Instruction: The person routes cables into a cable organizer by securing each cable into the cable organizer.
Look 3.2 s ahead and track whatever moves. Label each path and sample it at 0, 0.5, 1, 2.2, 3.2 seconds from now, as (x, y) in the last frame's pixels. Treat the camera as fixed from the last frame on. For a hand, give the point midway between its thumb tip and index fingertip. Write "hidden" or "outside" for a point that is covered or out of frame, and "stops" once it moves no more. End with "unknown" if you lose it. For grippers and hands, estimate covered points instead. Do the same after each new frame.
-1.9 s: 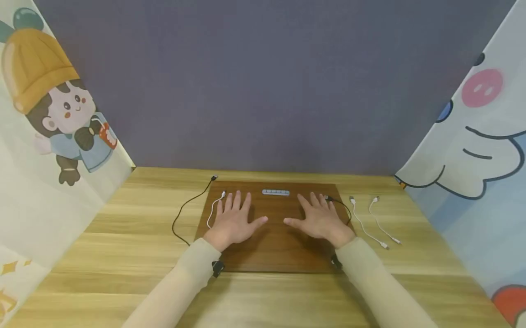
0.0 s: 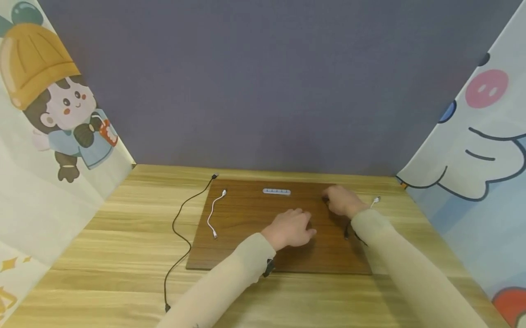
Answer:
short black cable: (348, 226) (352, 229) (350, 231) (306, 206) (290, 220)
left hand: (316, 225) (319, 226) (319, 227) (317, 218) (300, 227)
right hand: (330, 199) (333, 201) (333, 205) (313, 193) (304, 191)

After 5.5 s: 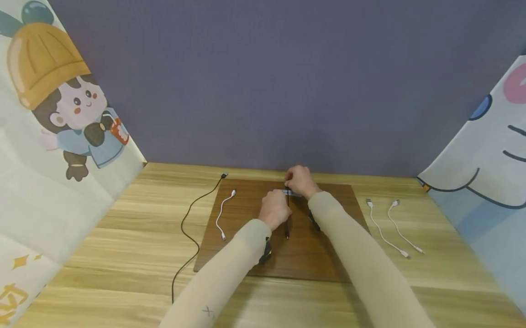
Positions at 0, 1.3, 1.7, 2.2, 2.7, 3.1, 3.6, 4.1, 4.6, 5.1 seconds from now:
short black cable: (288, 210) (279, 217) (281, 209) stops
short white cable: (381, 231) (381, 231) (381, 231) (381, 231) (381, 231) (381, 231) (381, 231) (375, 239) stops
left hand: (290, 212) (289, 232) (294, 227) (291, 229) (288, 236) stops
right hand: (287, 181) (287, 194) (298, 189) (330, 190) (358, 197) (372, 204) (371, 208) (373, 211) (367, 213) (361, 213)

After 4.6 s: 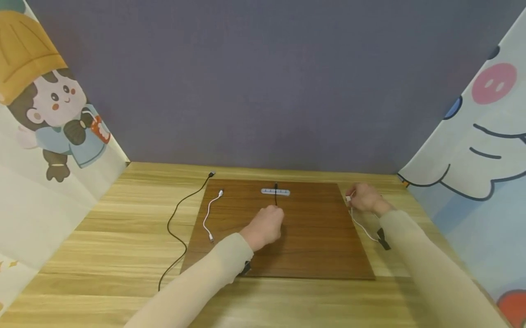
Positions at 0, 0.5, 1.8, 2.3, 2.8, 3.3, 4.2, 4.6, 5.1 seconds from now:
short white cable: (362, 226) (362, 225) (324, 221) (312, 223) (298, 222) (292, 223) (292, 206) (289, 208) (282, 207)
left hand: (279, 230) (281, 231) (277, 229) (289, 223) (302, 212) (298, 221) (293, 229) stops
right hand: (352, 202) (347, 202) (310, 198) (302, 195) (299, 188) (302, 186) (290, 178) (285, 180) (282, 181)

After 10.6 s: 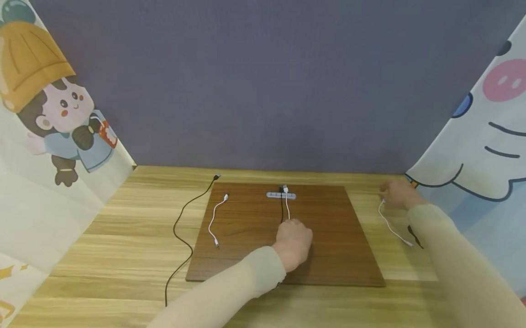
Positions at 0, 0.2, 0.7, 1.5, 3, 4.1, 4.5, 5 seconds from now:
short white cable: (388, 224) (388, 224) (385, 225) (359, 215) (318, 222) (315, 214) (304, 213) (298, 210)
left hand: (302, 248) (303, 248) (303, 248) (299, 245) (320, 206) (312, 234) stops
right hand: (387, 194) (389, 202) (391, 205) (364, 186) (323, 193) (316, 183) (305, 182) (298, 181)

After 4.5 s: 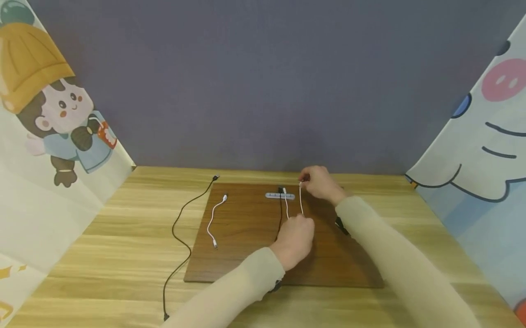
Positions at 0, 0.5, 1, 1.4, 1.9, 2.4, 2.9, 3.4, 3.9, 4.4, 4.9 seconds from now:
right hand: (303, 182) (297, 182) (293, 186) stops

